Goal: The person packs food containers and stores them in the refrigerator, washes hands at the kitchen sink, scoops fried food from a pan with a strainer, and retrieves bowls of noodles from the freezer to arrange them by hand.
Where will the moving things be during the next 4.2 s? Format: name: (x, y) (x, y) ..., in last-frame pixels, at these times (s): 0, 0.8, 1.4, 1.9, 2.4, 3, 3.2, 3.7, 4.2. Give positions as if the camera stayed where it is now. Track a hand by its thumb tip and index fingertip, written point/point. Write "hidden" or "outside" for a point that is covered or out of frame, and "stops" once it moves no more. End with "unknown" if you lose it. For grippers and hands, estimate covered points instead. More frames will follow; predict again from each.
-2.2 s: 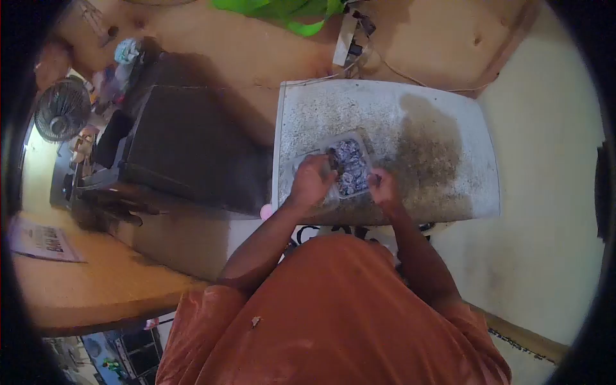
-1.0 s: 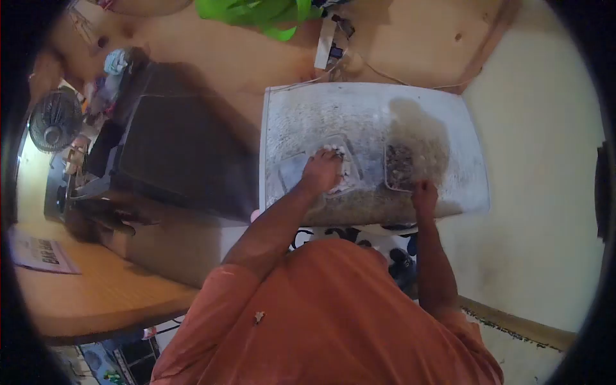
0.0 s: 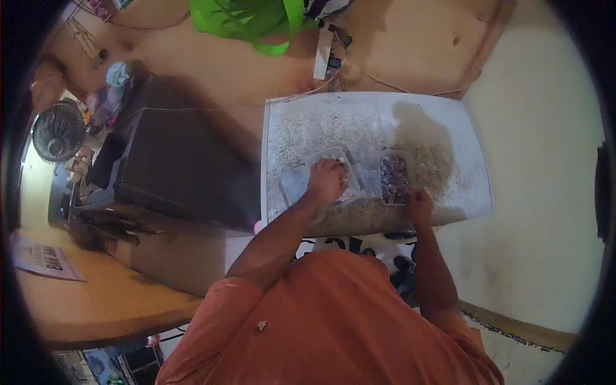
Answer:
left hand: (342, 180)/(338, 170) (273, 171)/(274, 164) (343, 182)/(343, 176) (347, 178)/(340, 163) (350, 178)/(342, 162) (319, 169)/(322, 163) (289, 174)/(291, 169) (269, 185)/(271, 179) (298, 183)/(302, 175)

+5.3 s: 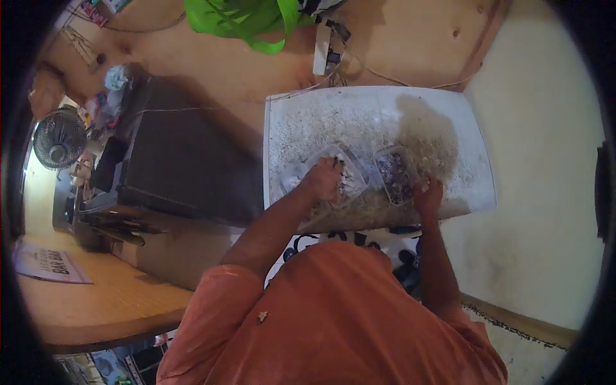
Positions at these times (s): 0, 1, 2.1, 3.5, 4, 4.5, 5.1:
mostly empty clear plastic tub: (297, 185) (297, 185) (297, 185) (297, 185) (297, 185) (289, 202) (298, 206)
left hand: (333, 191)/(338, 164) (334, 199)/(339, 165) (333, 197)/(334, 175) (320, 178)/(325, 169) (288, 185)/(292, 174) (308, 214)/(306, 207) (289, 192)/(285, 187)
right hand: (420, 180)/(426, 176) (349, 202)/(358, 183) stops

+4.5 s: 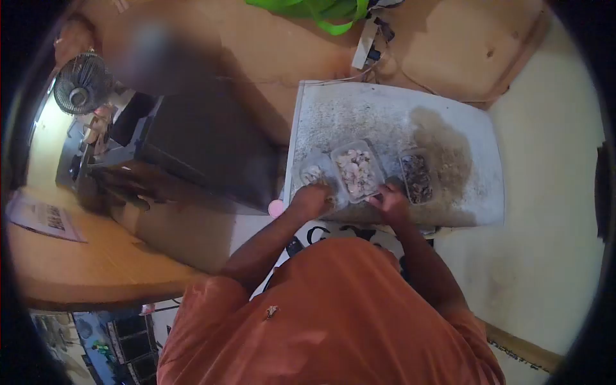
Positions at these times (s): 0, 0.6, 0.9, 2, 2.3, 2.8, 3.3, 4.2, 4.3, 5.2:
left hand: (329, 201)/(327, 193) (314, 175)/(310, 170) (365, 166)/(366, 158) (369, 170)/(370, 165) (368, 157)/(369, 152) (312, 164)/(316, 158) (360, 175)/(366, 167) (350, 161)/(358, 153) (346, 161)/(355, 152) (359, 182)/(355, 173)

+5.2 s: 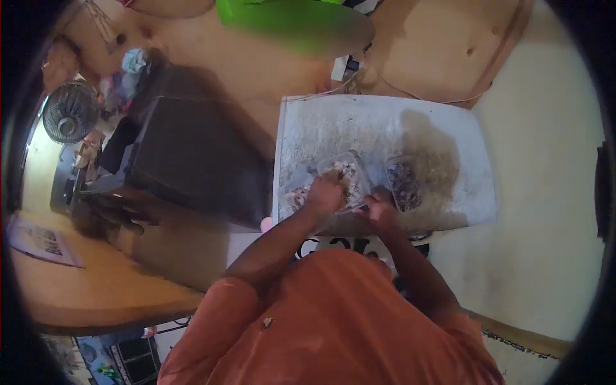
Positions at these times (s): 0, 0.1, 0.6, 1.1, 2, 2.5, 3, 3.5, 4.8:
left hand: (344, 195)/(340, 187) (340, 197)/(340, 186) (336, 196)/(339, 188) (330, 185)/(333, 177) (350, 182)/(352, 179) (328, 173)/(331, 166) (324, 183)/(324, 177) (348, 183)/(347, 178) (341, 181)/(339, 177)

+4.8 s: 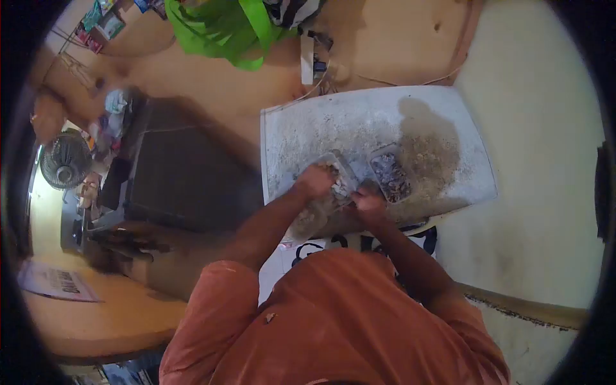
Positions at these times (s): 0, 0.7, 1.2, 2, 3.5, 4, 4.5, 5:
clear plastic tub of dark seafood: (390, 175) (390, 175) (390, 175) (390, 175) (327, 187) (278, 218) (278, 221) (272, 221)
clear plastic tub full of pale meat: (334, 180) (329, 182) (330, 182) (331, 180) hidden (326, 185) (326, 185) (402, 222)
mostly empty clear plastic tub: (305, 212) (305, 212) (305, 212) (305, 212) (280, 212) (266, 225) (264, 227) (266, 230)
left hand: (325, 183)/(323, 179) (297, 187)/(296, 188) (313, 185)/(312, 180) (334, 189)/(330, 182) (278, 230)/(278, 231) (268, 238)/(270, 238) (264, 242)/(266, 242) (260, 241)/(261, 242)
right hand: (343, 207)/(355, 195) (341, 209)/(352, 194) (343, 208)/(353, 191) (343, 207)/(354, 195) (350, 189)/(350, 185) (293, 215)/(297, 210) (352, 178)/(359, 171) (416, 233)/(418, 236)

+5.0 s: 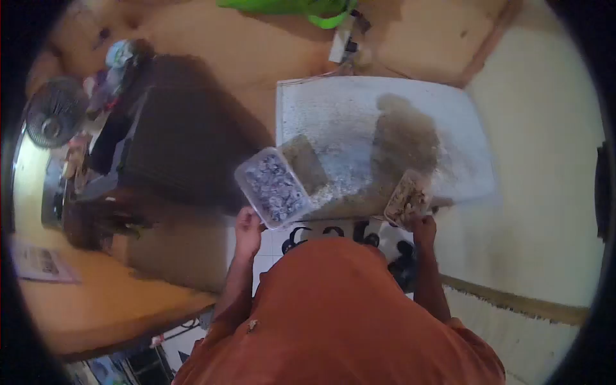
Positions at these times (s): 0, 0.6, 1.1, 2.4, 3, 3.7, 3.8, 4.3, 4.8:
clear plastic tub of dark seafood: (272, 188) (269, 185) (250, 193) (226, 219) (231, 225) (230, 224) (229, 221) (229, 221) (225, 236)
clear plastic tub full of pale meat: (407, 199) (410, 218) (422, 212) (352, 150) hidden hidden hidden (321, 146) hidden
mostly empty clear plastic tub: (272, 191) (268, 190) (252, 196) (228, 221) (232, 231) (231, 230) (231, 226) (231, 222) (227, 240)
stained white chest freezer lid: (387, 145) (381, 150) (386, 158) (354, 103) (354, 103) (354, 103) (354, 103) (378, 115) (359, 135)
left hand: (259, 208)/(260, 209) (251, 208)/(252, 210) (236, 219)/(237, 222) (222, 242)/(225, 243) (226, 240)/(229, 240) (223, 241)/(225, 243) (224, 238)/(226, 240) (224, 235)/(225, 237) (234, 260)/(232, 256)
right hand: (417, 213)/(419, 218) (411, 226)/(407, 219) (431, 218)/(428, 211) (364, 162)/(365, 154) (320, 143)/(323, 137) (377, 84)/(381, 58) (389, 87)/(401, 79) (430, 132)/(433, 101) (409, 168)/(414, 151)

